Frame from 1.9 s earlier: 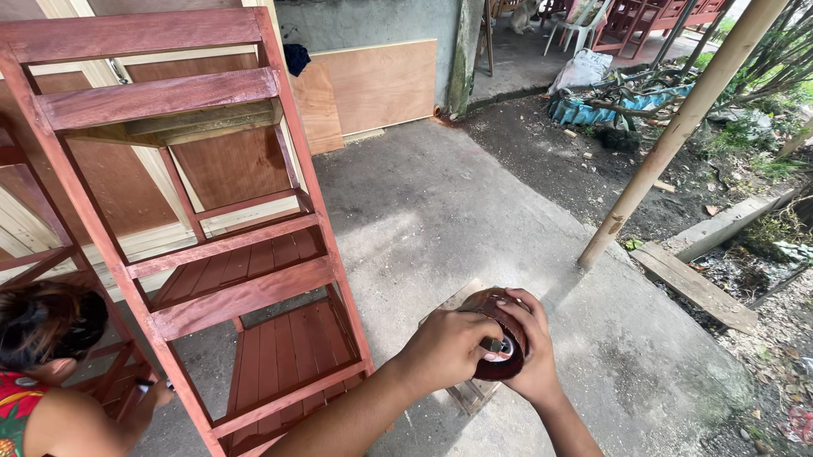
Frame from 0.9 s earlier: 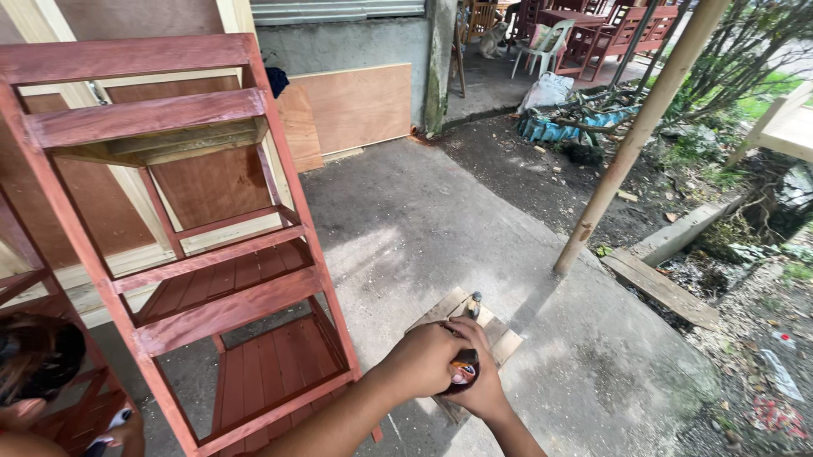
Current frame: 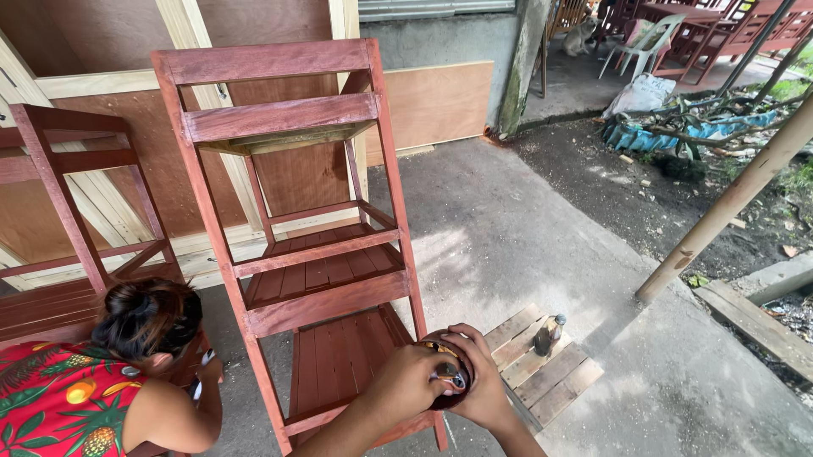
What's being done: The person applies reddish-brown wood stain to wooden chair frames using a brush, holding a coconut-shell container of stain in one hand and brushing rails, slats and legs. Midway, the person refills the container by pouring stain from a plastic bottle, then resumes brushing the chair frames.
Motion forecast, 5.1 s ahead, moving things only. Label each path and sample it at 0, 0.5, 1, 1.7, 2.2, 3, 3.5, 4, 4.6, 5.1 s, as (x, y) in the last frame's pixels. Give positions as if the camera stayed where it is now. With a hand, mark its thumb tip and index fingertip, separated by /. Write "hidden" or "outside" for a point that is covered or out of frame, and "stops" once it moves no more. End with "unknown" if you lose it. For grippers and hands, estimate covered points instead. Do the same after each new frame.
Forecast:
round brown stain container: (447, 368) (441, 393) (461, 386) (461, 366) (489, 333) (514, 340) (542, 354) (524, 343) (517, 337) (518, 326)
cloth-wrapped brush with yellow and black handle: (451, 374) (448, 411) (403, 378) (459, 394) (496, 363) (537, 423) outside (551, 428) (530, 354) (552, 377)
left hand: (449, 388)/(453, 369) (448, 418)/(450, 406) (405, 372)/(402, 367) (435, 405)/(457, 392) (483, 368)/(497, 365) (527, 422)/(531, 415) (565, 456)/(568, 440) (536, 416)/(545, 410) (509, 362)/(530, 343) (546, 388)/(553, 380)
right hand: (429, 398)/(442, 339) (435, 434)/(452, 368) (441, 417)/(464, 360) (443, 400)/(471, 343) (469, 370)/(494, 306) (506, 365)/(545, 339) (542, 372)/(584, 355) (520, 349)/(560, 334) (490, 367)/(535, 312) (502, 376)/(540, 315)

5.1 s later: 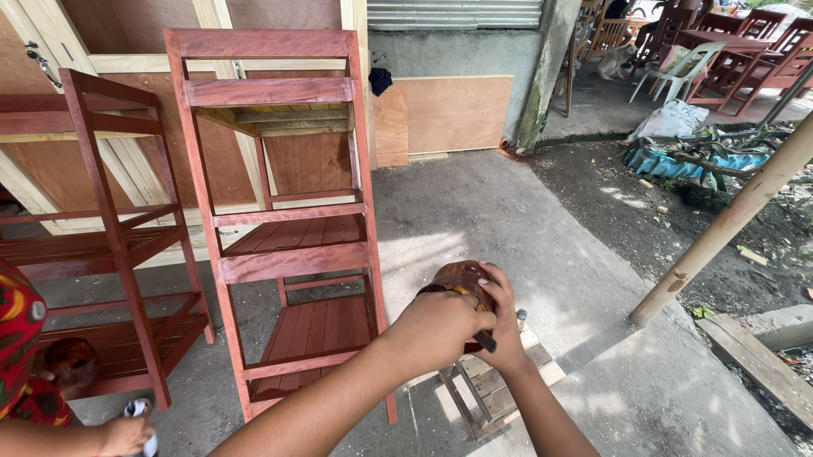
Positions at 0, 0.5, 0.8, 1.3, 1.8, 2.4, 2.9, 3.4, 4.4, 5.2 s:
round brown stain container: (462, 292) (485, 271) (495, 275) (419, 281) (403, 238) (397, 219) (397, 207) (391, 205) (396, 223) (406, 220)
cloth-wrapped brush with yellow and black handle: (480, 334) (511, 329) (501, 304) (409, 267) (324, 203) (333, 197) (317, 132) (325, 58) (336, 105) (337, 66)
left hand: (472, 343)/(481, 337) (495, 317)/(503, 309) (478, 312)/(494, 304) (405, 271)/(406, 258) (306, 206)/(306, 203) (306, 205)/(321, 200) (317, 134)/(306, 132) (331, 64)/(324, 61) (343, 113)/(336, 107) (344, 70)/(337, 65)
right hand: (446, 338)/(481, 281) (460, 294)/(516, 273) (455, 298)/(511, 262) (409, 308)/(426, 254) (386, 261)/(408, 233) (383, 240)/(406, 213) (385, 225)/(403, 199) (384, 225)/(398, 198) (390, 243)/(401, 215) (400, 241)/(413, 213)

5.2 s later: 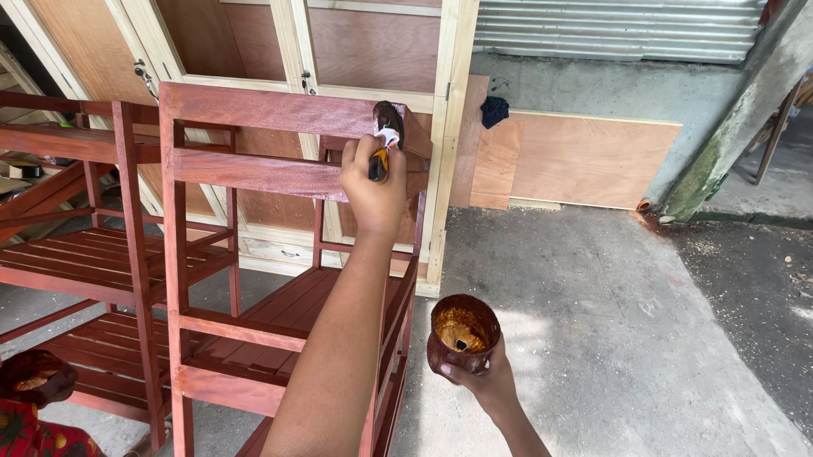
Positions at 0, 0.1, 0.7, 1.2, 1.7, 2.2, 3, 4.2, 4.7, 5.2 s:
round brown stain container: (462, 334) (456, 337) (446, 351) (444, 364) (444, 386) (448, 427) outside outside outside outside
cloth-wrapped brush with yellow and black handle: (385, 138) (381, 148) (379, 207) (377, 245) (378, 287) (382, 324) (387, 363) (372, 436) (371, 455) outside
left hand: (394, 144)/(384, 137) (392, 155)/(382, 150) (388, 218)/(380, 210) (387, 254)/(379, 247) (388, 298)/(380, 295) (393, 335)/(384, 327) (398, 377)/(389, 367) (381, 444)/(373, 447) outside outside
right hand: (444, 367)/(477, 323) (438, 369)/(469, 325) (428, 385)/(460, 338) (425, 398)/(457, 350) (421, 420)/(457, 374) outside/(462, 417) outside/(475, 450) outside outside outside

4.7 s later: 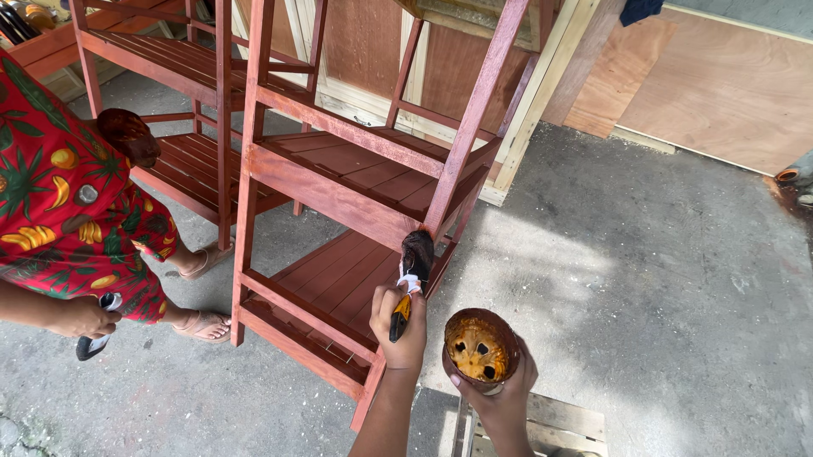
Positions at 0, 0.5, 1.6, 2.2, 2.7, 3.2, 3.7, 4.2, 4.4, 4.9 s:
round brown stain container: (481, 349) (469, 360) (442, 401) (437, 416) (439, 422) (443, 432) (452, 427) (452, 421) (455, 411) (455, 383)
cloth-wrapped brush with yellow and black handle: (409, 283) (397, 313) (375, 394) (361, 433) outside (364, 452) outside (362, 434) (370, 421) (383, 391)
left hand: (417, 293)/(408, 293) (405, 321)/(393, 329) (383, 401)/(375, 405) (366, 435)/(358, 436) outside (370, 449)/(364, 450) outside (368, 427)/(367, 432) (377, 417)/(375, 421) (389, 388)/(387, 393)
right hand: (454, 377)/(505, 341) (447, 394)/(487, 348) (422, 434)/(465, 384) (419, 450)/(459, 399) (421, 456)/(463, 408) outside/(463, 416) outside/(470, 413) (435, 450)/(477, 409) (435, 441)/(475, 399) (435, 409)/(476, 371)

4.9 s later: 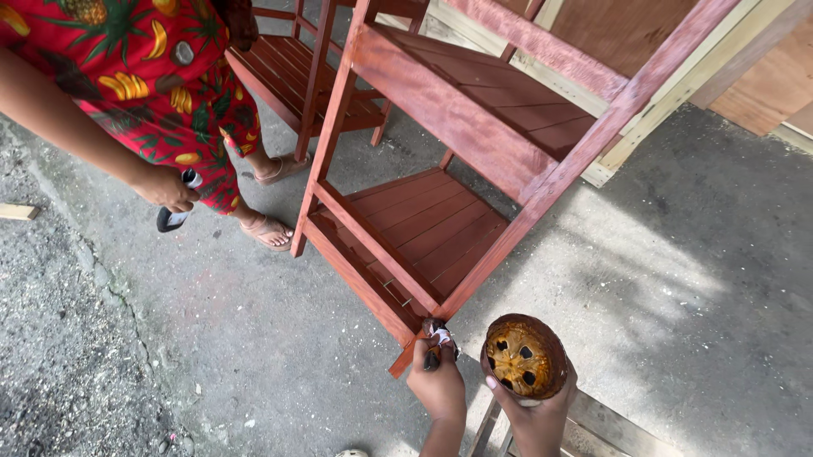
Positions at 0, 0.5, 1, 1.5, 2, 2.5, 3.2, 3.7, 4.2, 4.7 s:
round brown stain container: (523, 358) (561, 328) (613, 305) (658, 278) (714, 171) outside outside outside outside outside
cloth-wrapped brush with yellow and black handle: (437, 341) (466, 304) (525, 217) (599, 122) outside outside outside outside outside outside
left hand: (444, 340)/(440, 345) (473, 301)/(468, 305) (536, 212)/(529, 219) (612, 114)/(603, 125) outside outside outside outside outside outside
right hand: (494, 379)/(552, 353) (524, 351)/(600, 329) (571, 328)/(660, 307) (610, 302)/(719, 280) (647, 200)/(787, 172) (783, 136)/outside outside outside outside outside

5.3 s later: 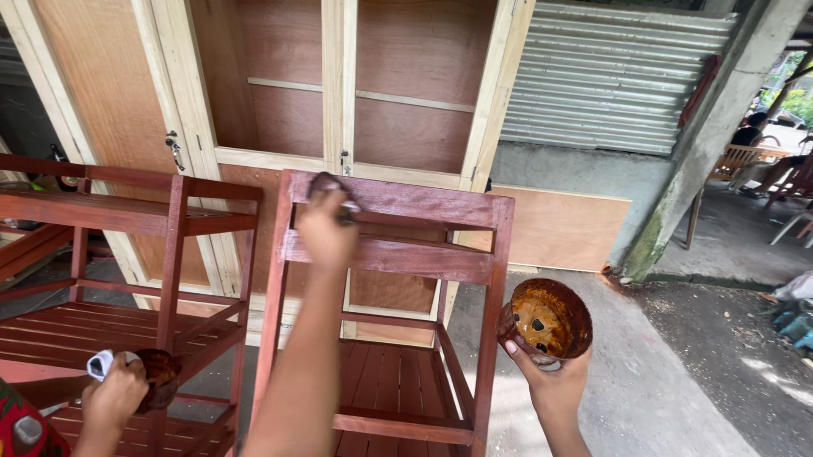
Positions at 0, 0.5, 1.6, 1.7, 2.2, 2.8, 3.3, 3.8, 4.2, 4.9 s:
round brown stain container: (545, 322) (601, 354) (541, 352) (544, 355) (603, 373) (560, 356) (561, 356) (606, 375) (591, 373) (555, 420)
cloth-wrapped brush with yellow and black handle: (337, 199) (538, 226) (308, 262) (370, 272) (475, 287) (312, 262) (338, 251) (497, 273) (406, 259) (248, 322)
left hand: (345, 205)/(350, 185) (555, 218)/(559, 201) (320, 276)/(315, 248) (385, 276)/(378, 250) (486, 271)/(472, 268) (303, 236)/(297, 252) (348, 242)/(333, 221) (519, 261)/(509, 253) (413, 252)/(398, 256) (262, 319)/(247, 325)
right hand: (511, 345)/(562, 323) (565, 370)/(622, 351) (505, 374)/(559, 352) (508, 377)/(563, 353) (563, 390)/(626, 369) (525, 378)/(581, 355) (526, 378)/(580, 353) (567, 393)/(629, 373) (552, 393)/(614, 371) (515, 437)/(572, 416)

